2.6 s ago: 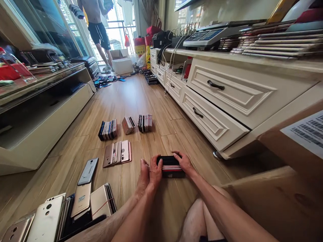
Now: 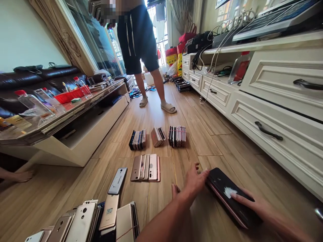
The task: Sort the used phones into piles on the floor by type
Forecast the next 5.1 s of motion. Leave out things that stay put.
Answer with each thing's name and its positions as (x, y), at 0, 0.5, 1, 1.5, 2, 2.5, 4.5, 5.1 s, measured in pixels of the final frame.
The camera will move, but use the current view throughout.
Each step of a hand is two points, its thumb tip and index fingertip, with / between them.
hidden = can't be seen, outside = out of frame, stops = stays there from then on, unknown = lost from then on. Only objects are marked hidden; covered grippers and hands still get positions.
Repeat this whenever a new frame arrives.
stack of mixed-color phones: (138, 140) (138, 140) (135, 144) (126, 163) (125, 171) (123, 184) (147, 222) (149, 219)
left hand: (208, 170)/(200, 164) (149, 139)/(138, 133) (139, 148)/(133, 139) (131, 167)/(126, 154) unknown
right hand: (231, 189)/(225, 185) (217, 196)/(210, 179) unknown

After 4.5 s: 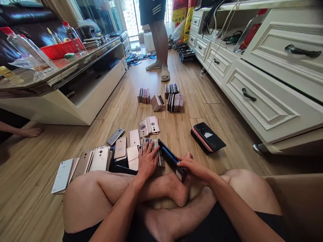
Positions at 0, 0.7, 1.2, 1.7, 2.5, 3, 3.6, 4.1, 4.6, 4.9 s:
black speckled phone: (173, 160) (181, 171) (191, 182) (212, 191) (190, 174) (173, 185) (178, 182) (185, 181) (177, 189) (180, 191)
black square-cornered phone: hidden hidden hidden hidden (164, 184) (158, 173) (159, 171) (159, 171) (158, 169) (160, 172)
dark navy phone with small sticker: hidden hidden hidden hidden (176, 184) (171, 183) (165, 182) (170, 178) (165, 165) (169, 162)
left hand: (157, 155)/(159, 146) (161, 164)/(163, 150) (162, 163)/(161, 150) (192, 194)/(191, 188) (173, 179)/(173, 172) (166, 177)/(175, 178) (168, 175)/(169, 171) (171, 177)/(167, 168) (165, 172)/(173, 171) (172, 176)/(168, 168)

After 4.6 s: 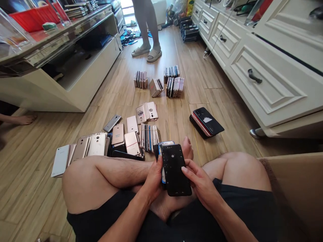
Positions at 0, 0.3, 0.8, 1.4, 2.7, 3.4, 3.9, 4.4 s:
black speckled phone: (176, 170) (178, 172) (187, 161) (190, 160) (191, 150) (186, 151) (179, 153) (155, 159)
black square-cornered phone: (157, 153) (162, 155) (153, 155) (153, 156) (160, 161) (141, 151) (131, 139) (133, 138)
dark navy phone with small sticker: (164, 149) (171, 146) (166, 159) (168, 157) (177, 146) (171, 144) (171, 139) (171, 139)
left hand: (164, 155)/(171, 155) (171, 159)/(167, 152) (160, 156)/(159, 148) (159, 158)/(160, 151) (146, 149)/(165, 151) (129, 142)/(142, 139) (133, 135)/(127, 128) (147, 150)/(144, 142)
right hand: (183, 166)/(178, 165) (183, 171)/(182, 165) (189, 157)/(189, 153) (190, 157)/(189, 149) (186, 148)/(189, 144) (185, 148)/(187, 146) (180, 150)/(178, 148) unknown

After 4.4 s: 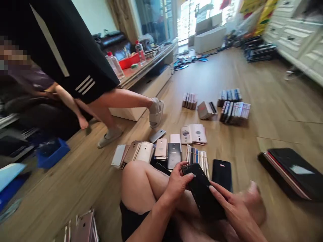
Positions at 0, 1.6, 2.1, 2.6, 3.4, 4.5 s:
stack of mixed-color phones: (197, 160) (197, 160) (197, 160) (197, 160) (202, 162) (192, 151)
black speckled phone: (203, 191) (108, 194) (117, 189) (123, 189) stops
left hand: (196, 176)/(190, 165) (105, 186)/(111, 182) (118, 196)/(115, 185) (121, 178)/(120, 169) (201, 161)/(193, 151) (191, 159)/(189, 147)

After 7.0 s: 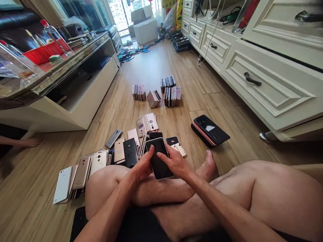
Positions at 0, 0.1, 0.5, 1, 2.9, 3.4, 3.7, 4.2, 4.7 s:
black phone with light rim: (160, 158) (160, 160) (158, 162) (153, 149) hidden hidden hidden (119, 128) (117, 126)
pink phone: hidden hidden hidden (155, 172) (160, 158) (182, 148) (173, 148) (166, 156) (165, 164)
left hand: (155, 145)/(162, 151) (157, 146)/(160, 149) (157, 146)/(156, 146) (153, 145)/(155, 143) unknown
right hand: (159, 152)/(157, 150) (162, 150)/(158, 146) (159, 152)/(157, 152) (166, 146)/(163, 143) (164, 149)/(165, 146) (181, 130)/(180, 131) (175, 132)/(176, 133) (165, 140)/(165, 142) (159, 154)/(159, 153)

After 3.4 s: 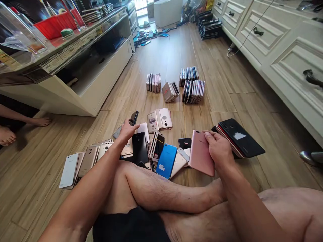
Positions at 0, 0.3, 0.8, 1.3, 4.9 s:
pink phone: (202, 153) (190, 152) (179, 159) (178, 168) hidden
bright blue phone: (167, 161) (167, 161) (167, 161) (167, 161) (170, 153)
right hand: (203, 133)/(201, 134) (196, 134)/(195, 135) (182, 142)/(180, 143) (173, 156)/(172, 155) unknown

